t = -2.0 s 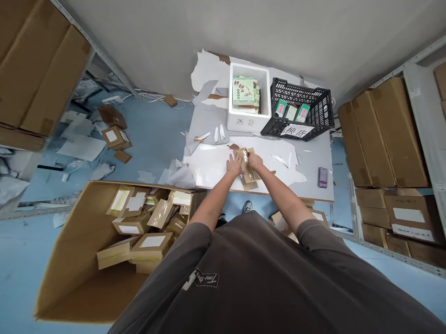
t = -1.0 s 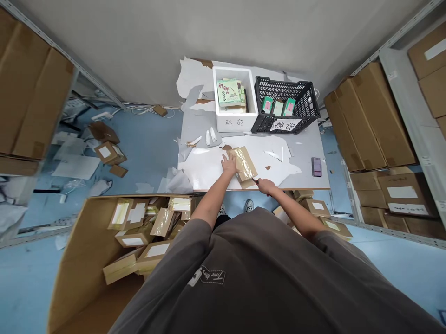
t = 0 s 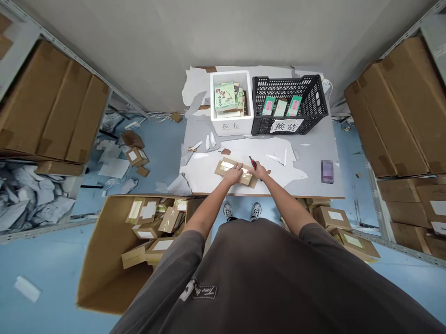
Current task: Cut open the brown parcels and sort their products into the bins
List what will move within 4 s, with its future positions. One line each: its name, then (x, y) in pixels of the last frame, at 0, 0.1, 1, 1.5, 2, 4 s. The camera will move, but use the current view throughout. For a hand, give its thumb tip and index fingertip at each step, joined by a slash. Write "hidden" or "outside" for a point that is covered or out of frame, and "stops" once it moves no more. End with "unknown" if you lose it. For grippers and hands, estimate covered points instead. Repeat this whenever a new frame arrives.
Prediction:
flat brown taped parcel: (236, 172) (237, 173) (236, 173) (237, 176) (236, 176) (243, 178)
red and black utility knife: (254, 165) (257, 166) (260, 184) (263, 182) (261, 181) (262, 172)
left hand: (239, 183)/(244, 174) (239, 184)/(243, 174) (239, 186)/(244, 173) (246, 178)/(244, 165) (246, 177)/(244, 167) (239, 187)/(247, 183)
right hand: (249, 170)/(254, 166) (252, 168)/(254, 169) (255, 183)/(258, 189) (262, 180)/(261, 184) (260, 183)/(260, 179) (251, 173)/(258, 173)

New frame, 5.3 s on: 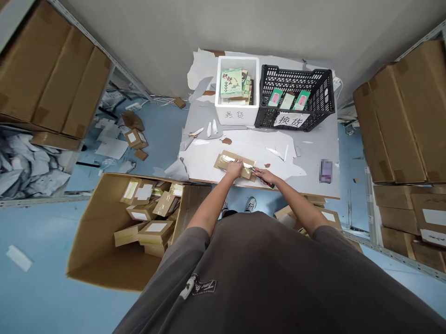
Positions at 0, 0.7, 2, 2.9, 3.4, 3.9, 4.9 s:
red and black utility knife: (263, 177) (265, 182) (258, 174) (257, 174) (278, 172) stops
left hand: (239, 178)/(243, 169) (244, 172)/(244, 166) (245, 167)/(244, 162) (245, 167)/(243, 163) (245, 168)/(242, 162) (245, 169)/(241, 162) (233, 163)/(233, 165)
right hand: (253, 174)/(256, 177) (258, 175)/(260, 179) (257, 175)/(258, 173) (258, 173)/(260, 173) (279, 168)/(278, 174) (274, 165)/(274, 167) (250, 167)/(257, 168)

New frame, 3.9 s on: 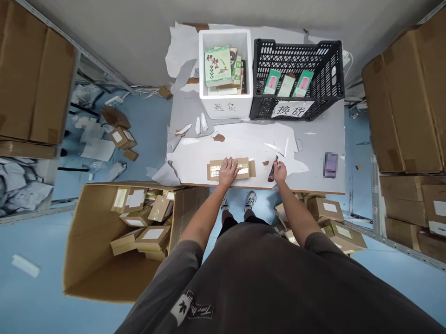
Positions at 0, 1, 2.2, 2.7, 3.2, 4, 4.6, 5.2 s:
flat brown taped parcel: (231, 169) (235, 171) (411, 311) hidden hidden hidden hidden hidden
small brown taped parcel: (160, 208) (160, 208) (160, 208) (160, 208) (160, 208) (157, 209) (157, 213) (120, 230)
left hand: (241, 170)/(237, 161) (226, 167)/(227, 168) (391, 290)/(407, 291) (267, 209)/(269, 194) (130, 261)/(114, 251) (163, 216)/(150, 213) (161, 222)/(147, 216) (123, 248)/(94, 235)
right hand: (274, 162)/(274, 163) (246, 168)/(255, 168) (394, 309)/(421, 320) (316, 206)/(327, 190) (149, 235)/(135, 218) (160, 208)/(150, 200) (167, 213)/(152, 207) (150, 226)/(110, 216)

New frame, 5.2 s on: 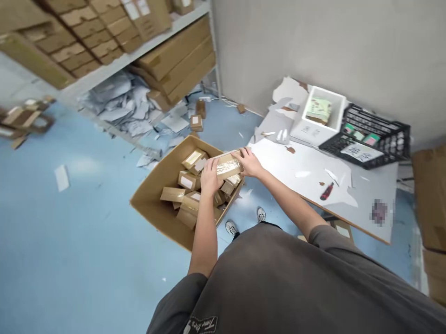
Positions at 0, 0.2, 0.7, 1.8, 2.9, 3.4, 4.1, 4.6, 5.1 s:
small brown taped parcel: (227, 165) (266, 162) (304, 167) (302, 161) (308, 161) (305, 160) (306, 161) (307, 161) (299, 163)
left hand: (221, 179)/(220, 157) (253, 171)/(260, 152) (294, 168)/(300, 157) (295, 171)/(299, 161) (303, 163)/(305, 152) (301, 168)/(300, 156) (306, 157)/(302, 149) (300, 169)/(303, 159) (295, 165)/(294, 154)
right hand: (239, 175)/(231, 152) (271, 173)/(271, 151) (301, 178)/(311, 166) (300, 174)/(303, 165) (313, 165)/(313, 158) (309, 167)/(311, 159) (314, 160)/(315, 155) (309, 173)/(310, 162) (303, 162)/(304, 154)

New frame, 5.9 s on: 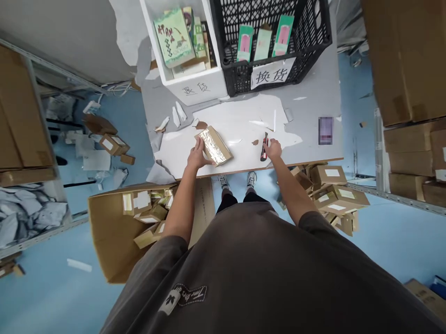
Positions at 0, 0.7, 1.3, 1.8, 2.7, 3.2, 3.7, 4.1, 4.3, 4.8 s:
red and black utility knife: (265, 148) (208, 142) (208, 152) (234, 166) (226, 139) (237, 158) (241, 164) (236, 160) (236, 158) (238, 156)
small brown taped parcel: (215, 146) (216, 149) (216, 149) (221, 148) (213, 154) stops
left hand: (216, 164)/(201, 137) (223, 161)/(208, 139) (221, 161)/(210, 140) (220, 161)/(208, 140) (224, 165)/(223, 153) (226, 166)/(223, 156) (223, 159)/(220, 147) (221, 156)/(219, 144) stops
right hand: (264, 144)/(268, 141) (211, 141)/(215, 137) (212, 157)/(216, 149) (237, 164)/(240, 163) (227, 145)/(230, 140) (235, 156)/(238, 158) (239, 161)/(243, 165) (236, 158)/(237, 155) (237, 158)/(238, 154) (238, 156)/(239, 152)

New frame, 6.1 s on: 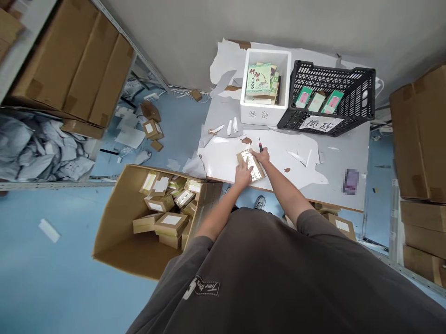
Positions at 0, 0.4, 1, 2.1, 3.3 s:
red and black utility knife: (261, 148) (266, 158) (268, 176) (271, 182) (270, 174)
right hand: (251, 152)/(260, 150) (261, 157)/(265, 159) (264, 175)/(268, 180) (262, 177)/(267, 182) (269, 175)/(270, 174)

